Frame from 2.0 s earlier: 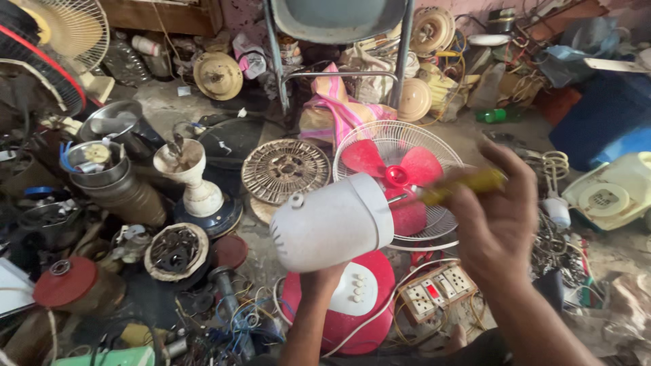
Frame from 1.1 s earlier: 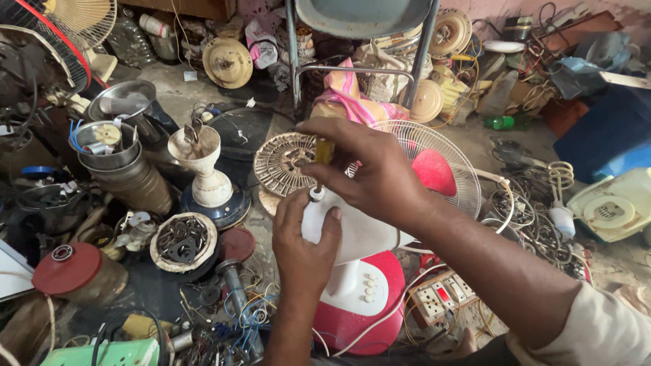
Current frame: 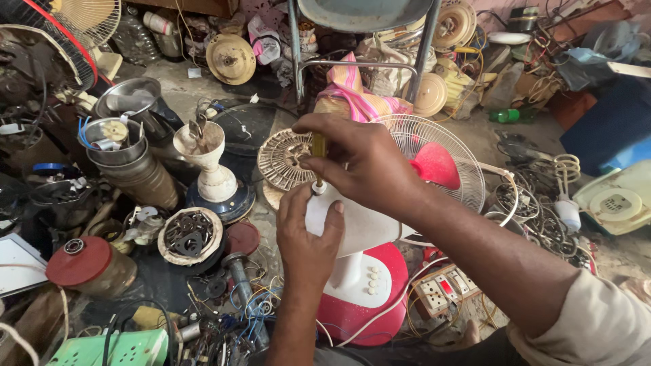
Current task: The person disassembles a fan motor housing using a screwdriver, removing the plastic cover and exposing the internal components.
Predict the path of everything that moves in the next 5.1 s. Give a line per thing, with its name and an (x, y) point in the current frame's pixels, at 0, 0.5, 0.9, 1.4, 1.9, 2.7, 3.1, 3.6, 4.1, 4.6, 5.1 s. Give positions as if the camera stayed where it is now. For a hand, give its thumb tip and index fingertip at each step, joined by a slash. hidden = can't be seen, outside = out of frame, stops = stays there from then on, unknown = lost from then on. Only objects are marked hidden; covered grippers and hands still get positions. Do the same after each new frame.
white table fan body with red base: (354, 230) (356, 230) (356, 235) (357, 236) (347, 210) (347, 209) (378, 211) (466, 213) (429, 187) (430, 189) (491, 240)
yellow-handled screwdriver: (318, 156) (318, 157) (308, 157) (314, 157) (448, 184) (405, 278) (384, 326) (376, 329) (460, 216) (446, 210) (506, 260)
small white oscillation knob: (318, 188) (318, 188) (318, 188) (318, 188) (307, 180) (310, 173) (386, 171) (471, 186) (420, 153) (425, 159) (492, 238)
left hand: (337, 207)/(313, 185) (337, 208)/(312, 185) (336, 209)/(313, 187) (337, 207)/(314, 189) (263, 222)/(293, 199) (294, 219)/(283, 207) (359, 146)/(375, 158) (445, 244)/(430, 170) (401, 193)/(379, 149) (371, 163)/(361, 145) (430, 251)/(415, 196)
right hand: (309, 167)/(300, 128) (309, 167)/(296, 134) (293, 171)/(285, 129) (298, 169)/(291, 126) (428, 174)/(427, 157) (397, 202)/(397, 210) (362, 331)/(357, 271) (371, 343)/(361, 292) (446, 215)/(452, 178) (423, 210)/(429, 187) (537, 237)/(523, 222)

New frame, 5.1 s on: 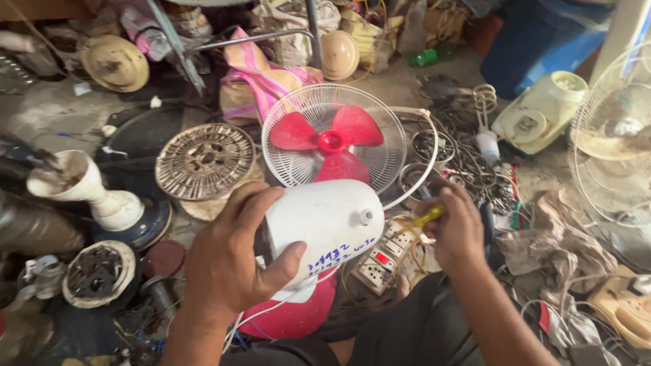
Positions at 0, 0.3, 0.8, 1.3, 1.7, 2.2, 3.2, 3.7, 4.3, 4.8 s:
white table fan body with red base: (320, 236) (306, 245) (310, 264) (308, 229) (292, 209) (291, 205) (289, 206) (290, 207) (288, 204) (302, 195)
yellow-handled screwdriver: (422, 220) (450, 211) (449, 253) (389, 194) (341, 155) (340, 149) (343, 145) (340, 143) (383, 124) (344, 148)
small white oscillation knob: (365, 217) (354, 230) (367, 262) (353, 210) (324, 182) (324, 182) (324, 182) (324, 182) (324, 182) (329, 174)
left hand: (299, 247)/(274, 192) (277, 262)/(257, 202) (282, 303)/(256, 233) (287, 238)/(265, 184) (267, 204)/(250, 165) (264, 202)/(249, 163) (264, 202)/(248, 164) (263, 203)/(248, 165) (262, 198)/(247, 162) (316, 201)/(294, 151)
right hand: (446, 191)/(434, 178) (467, 218)/(486, 177) (453, 262)/(524, 218) (377, 208)/(397, 166) (339, 165)/(334, 119) (327, 158)/(330, 108) (338, 155)/(337, 95) (339, 151)/(334, 92) (369, 126)/(366, 130) (331, 177)/(331, 156)

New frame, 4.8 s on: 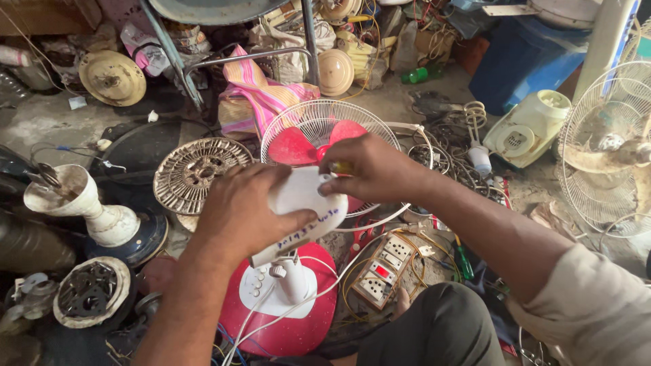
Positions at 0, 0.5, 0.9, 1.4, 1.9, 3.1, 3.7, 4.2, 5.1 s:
white table fan body with red base: (297, 216) (304, 224) (307, 225) (310, 224) (319, 232) (324, 229) (321, 230) (316, 226) (310, 233)
yellow-handled screwdriver: (339, 168) (354, 157) (376, 187) (352, 178) (383, 198) hidden (364, 204) (366, 212) (380, 178)
small white oscillation knob: (326, 194) (330, 187) hidden hidden hidden (360, 195) (350, 197) (346, 164) (353, 188)
left hand: (312, 221)/(288, 171) (315, 193)/(314, 177) (322, 196)/(329, 184) (321, 192)/(332, 184) (342, 205)/(343, 199) (335, 196)/(331, 190) (336, 196)/(332, 189) (340, 170)/(327, 151) (345, 154)/(332, 150)
right hand: (326, 196)/(325, 175) (332, 171)/(330, 169) (381, 171)/(374, 171) (346, 165)/(353, 168) (385, 181)/(382, 188) (358, 185)/(360, 183) (382, 206)/(372, 198) (382, 218)/(366, 210) (362, 193)/(354, 160)

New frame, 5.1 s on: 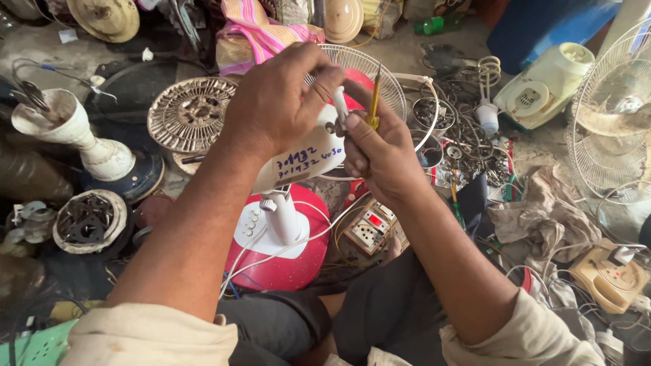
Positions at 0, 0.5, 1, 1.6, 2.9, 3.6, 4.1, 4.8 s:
white table fan body with red base: (297, 158) (278, 150) (283, 152) (285, 161) (237, 158) (206, 172) (218, 174) (234, 174)
yellow-handled screwdriver: (374, 107) (449, 167) (455, 163) (468, 221) (304, 138) (305, 171) (323, 174) (340, 176)
small white oscillation knob: (341, 105) (434, 155) (434, 158) hidden hidden hidden hidden hidden
left hand: (337, 73)/(324, 71) (256, 101)/(229, 93) (266, 105)/(245, 105) (268, 118)/(245, 110) (177, 121)/(182, 125) (158, 109)/(168, 123) (178, 113)/(185, 126) (199, 111)/(197, 121)
right hand: (353, 119)/(349, 88) (446, 166)/(440, 151) (445, 177)/(439, 164) (454, 228)/(460, 230) (277, 159)/(284, 122) (316, 193)/(308, 166) (326, 184)/(323, 167) (342, 187)/(338, 172)

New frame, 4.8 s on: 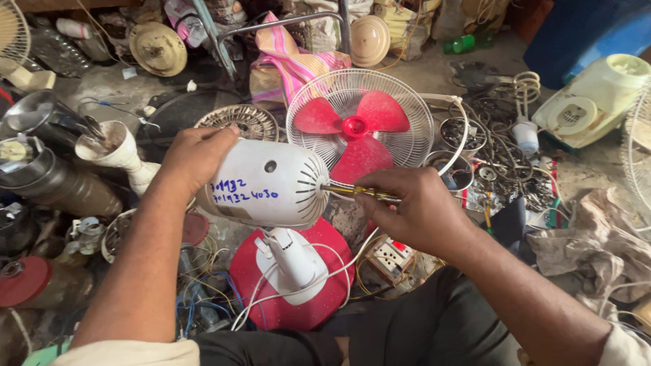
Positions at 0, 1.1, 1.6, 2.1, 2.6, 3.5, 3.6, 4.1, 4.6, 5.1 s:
yellow-handled screwdriver: (361, 191) (346, 193) (349, 191) (342, 196) (328, 195) (331, 197) (345, 202) (349, 200) (353, 192) (350, 197)
left hand: (235, 130)/(234, 139) (236, 132)/(235, 144) (233, 131)/(230, 148) (231, 134)/(226, 152) (229, 135)/(227, 146) stops
right hand: (363, 202)/(359, 188) (358, 196)/(346, 189) (357, 211)/(352, 196) (350, 210)/(346, 202) (354, 218)/(336, 193) (343, 216)/(328, 192) (347, 212)/(338, 194) (350, 215)/(331, 192) (353, 205)/(340, 187) (351, 208)/(336, 190)

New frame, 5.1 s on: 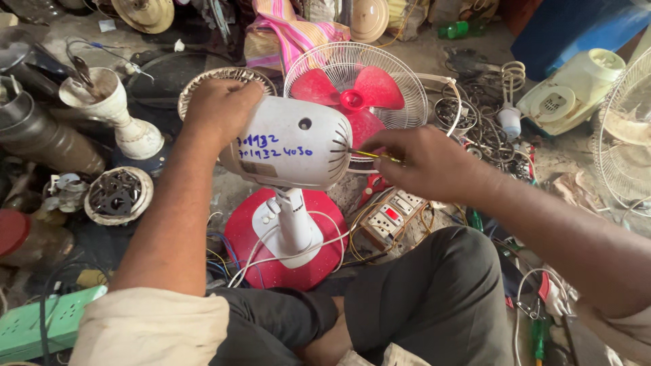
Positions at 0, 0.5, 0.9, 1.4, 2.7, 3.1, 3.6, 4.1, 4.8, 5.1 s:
yellow-handled screwdriver: (378, 157) (365, 156) (364, 156) (365, 155) (374, 161) (372, 162) (367, 158) (367, 159) (363, 158) (369, 160)

